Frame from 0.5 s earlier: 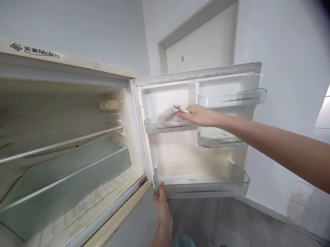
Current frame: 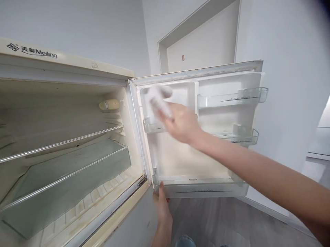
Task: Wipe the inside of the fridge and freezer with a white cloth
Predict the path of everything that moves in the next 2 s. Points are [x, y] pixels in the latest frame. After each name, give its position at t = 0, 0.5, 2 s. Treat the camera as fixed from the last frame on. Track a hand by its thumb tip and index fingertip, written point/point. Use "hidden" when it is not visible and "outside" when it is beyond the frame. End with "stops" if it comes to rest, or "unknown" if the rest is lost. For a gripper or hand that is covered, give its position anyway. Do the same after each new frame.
white cloth: [160, 100] [148, 126] [157, 141]
right hand: [157, 114]/[155, 113] [159, 138]/[143, 135] [159, 137]/[157, 132]

